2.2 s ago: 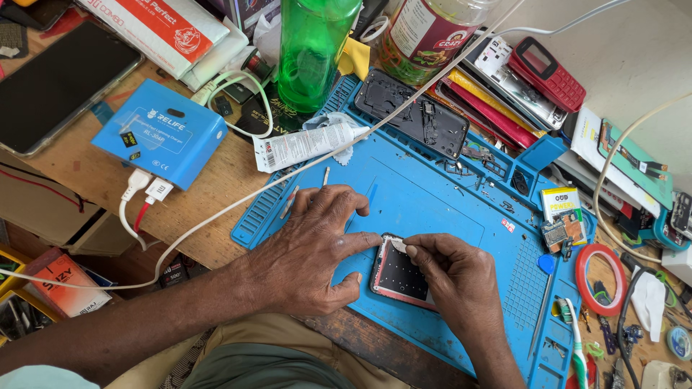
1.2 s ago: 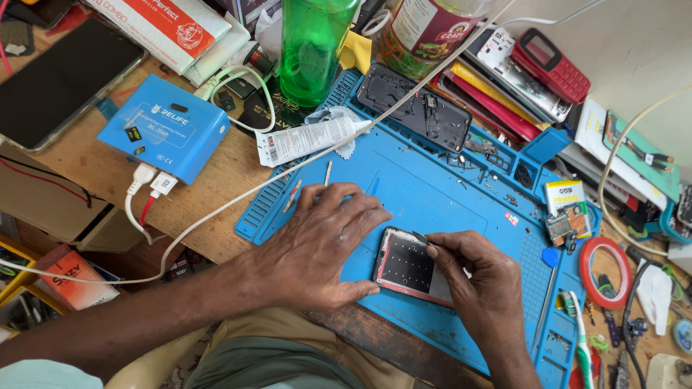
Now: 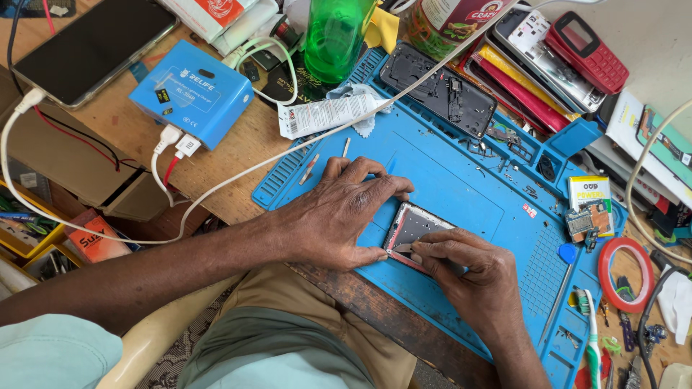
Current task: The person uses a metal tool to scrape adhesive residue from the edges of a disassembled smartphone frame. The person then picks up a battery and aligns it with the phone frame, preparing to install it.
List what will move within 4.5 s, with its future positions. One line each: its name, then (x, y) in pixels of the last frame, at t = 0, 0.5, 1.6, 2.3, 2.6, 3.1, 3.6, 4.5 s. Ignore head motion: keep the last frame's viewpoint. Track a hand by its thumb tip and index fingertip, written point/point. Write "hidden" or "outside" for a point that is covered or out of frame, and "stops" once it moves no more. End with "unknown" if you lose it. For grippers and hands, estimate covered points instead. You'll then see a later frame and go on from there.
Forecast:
right hand: (420, 260)/(416, 245) (417, 260)/(414, 247) (417, 263)/(415, 252) (418, 265)/(415, 254) (418, 262)/(416, 253) (416, 264)/(415, 253) (416, 260)/(415, 250) (399, 255)/(403, 250)

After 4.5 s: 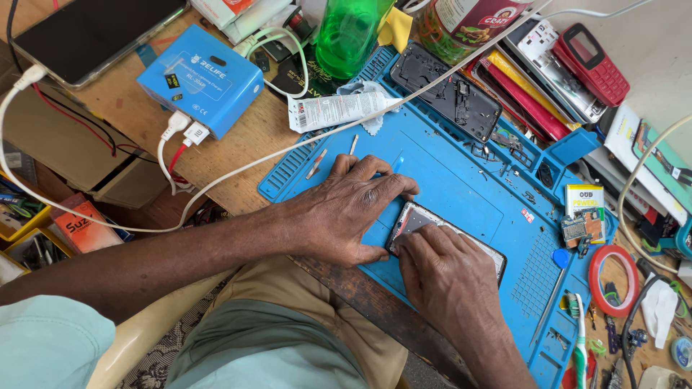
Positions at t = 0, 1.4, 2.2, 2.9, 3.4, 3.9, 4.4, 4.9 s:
smartphone frame: (446, 244) (439, 250) (489, 291) (489, 291) (489, 291) (489, 291) (514, 268) (487, 251)
small metal blade: hidden (435, 210) hidden hidden (539, 352) hidden hidden hidden
left hand: (380, 262)/(414, 192) (380, 259)/(413, 192) (403, 273)/(437, 222) (329, 284)/(388, 260) (398, 240)/(402, 219) (401, 208)/(435, 170) (422, 266)/(444, 249) (430, 200)/(550, 167)
right hand: (404, 252)/(408, 247) (446, 207)/(441, 209) outside (531, 379)/(530, 353) (507, 351)/(568, 327) (490, 363)/(552, 328) (546, 271)/(580, 244) (589, 348)/(607, 319)

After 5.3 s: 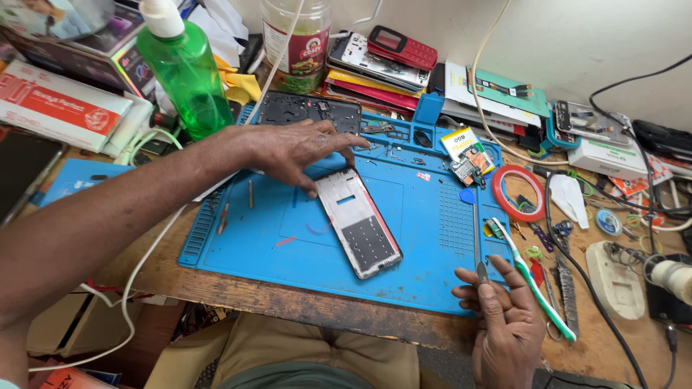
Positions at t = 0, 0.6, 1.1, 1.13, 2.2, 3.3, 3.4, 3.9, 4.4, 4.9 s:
smartphone frame: (358, 223) (372, 221) (368, 198) (368, 198) (359, 199) (351, 210) (354, 212) stops
small metal blade: (482, 273) (472, 268) (457, 267) (457, 267) (445, 225) (411, 201) (412, 196) (406, 195) stops
left hand: (307, 198)/(367, 143) (316, 217)/(365, 148) (337, 235)/(343, 218) (338, 234)/(343, 218) (266, 238)/(281, 177) (318, 261)/(315, 181) (319, 264)/(315, 186) (321, 265)/(319, 188) stops
right hand: (486, 289)/(489, 269) (472, 276)/(474, 265) (459, 276)/(458, 265) (458, 276)/(458, 265) (454, 237)/(454, 224) (424, 205)/(424, 196) (424, 201)/(421, 194) (416, 195)/(415, 191) stops

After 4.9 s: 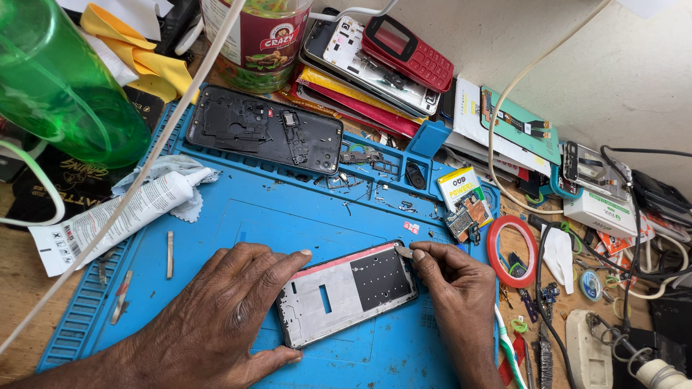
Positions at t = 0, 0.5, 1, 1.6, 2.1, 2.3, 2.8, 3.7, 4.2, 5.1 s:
long red tape liner strip: (341, 260) (341, 260) (341, 260) (341, 260) (341, 260) (341, 260) (341, 260) (341, 260) (335, 270) (328, 293)
right hand: (419, 255)/(416, 245) (422, 257)/(422, 242) (421, 268)/(423, 253) (416, 272)/(417, 255) (414, 271)/(416, 256) (414, 269)/(416, 254) (414, 271)/(415, 253) (405, 261)/(407, 240) (393, 257)/(396, 245) (387, 289)/(411, 263)

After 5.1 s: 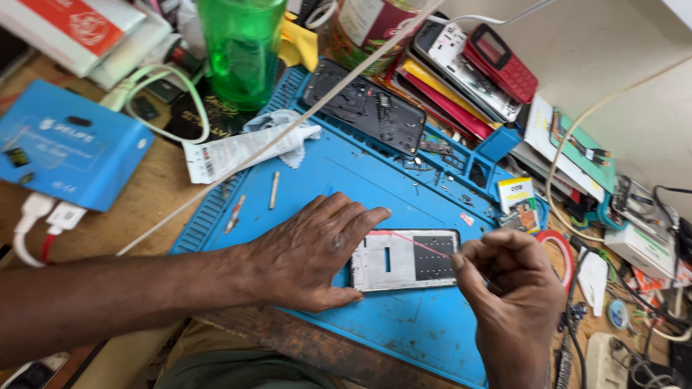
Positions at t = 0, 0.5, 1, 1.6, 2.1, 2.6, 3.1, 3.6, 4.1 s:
smartphone frame: (404, 259) (403, 263) (414, 251) (414, 251) (414, 251) (414, 251) (408, 229) (467, 283) (467, 283)
green-backed phone display panel: (584, 149) (584, 149) (584, 149) (584, 149) (584, 149) (584, 149) (584, 149) (584, 149) (598, 148)
long red tape liner strip: (419, 244) (484, 325) (473, 380) (284, 228) (299, 230) (316, 232) stops
left hand: (351, 301)/(383, 211) (349, 303)/(380, 214) (380, 383)/(431, 296) (243, 260)/(288, 204) (302, 286)/(326, 204) (355, 290)/(392, 181) (336, 275)/(353, 178) (316, 259)/(342, 205) (295, 319)/(299, 224)
right hand: (458, 259)/(485, 240) (545, 340)/(578, 339) outside (414, 346)/(418, 329) (434, 369)/(435, 360) unknown

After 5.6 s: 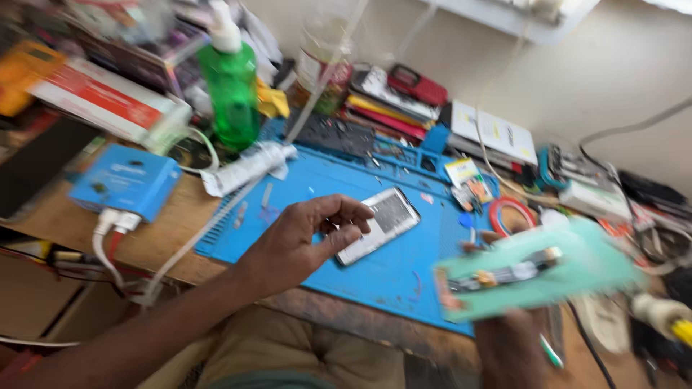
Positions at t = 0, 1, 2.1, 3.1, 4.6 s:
smartphone frame: (376, 225) (376, 225) (365, 221) (348, 217) (367, 217)
green-backed phone display panel: (535, 270) (474, 255) (441, 247) (425, 247) (387, 234)
left hand: (369, 248)/(380, 225) (424, 322)/(430, 277) (334, 170)/(384, 189) (319, 209)/(350, 183) (364, 242)/(375, 200)
right hand: (486, 300)/(482, 214) (483, 281)/(463, 222) (466, 251)/(427, 222) (398, 279)/(420, 215) (372, 271)/(386, 210)

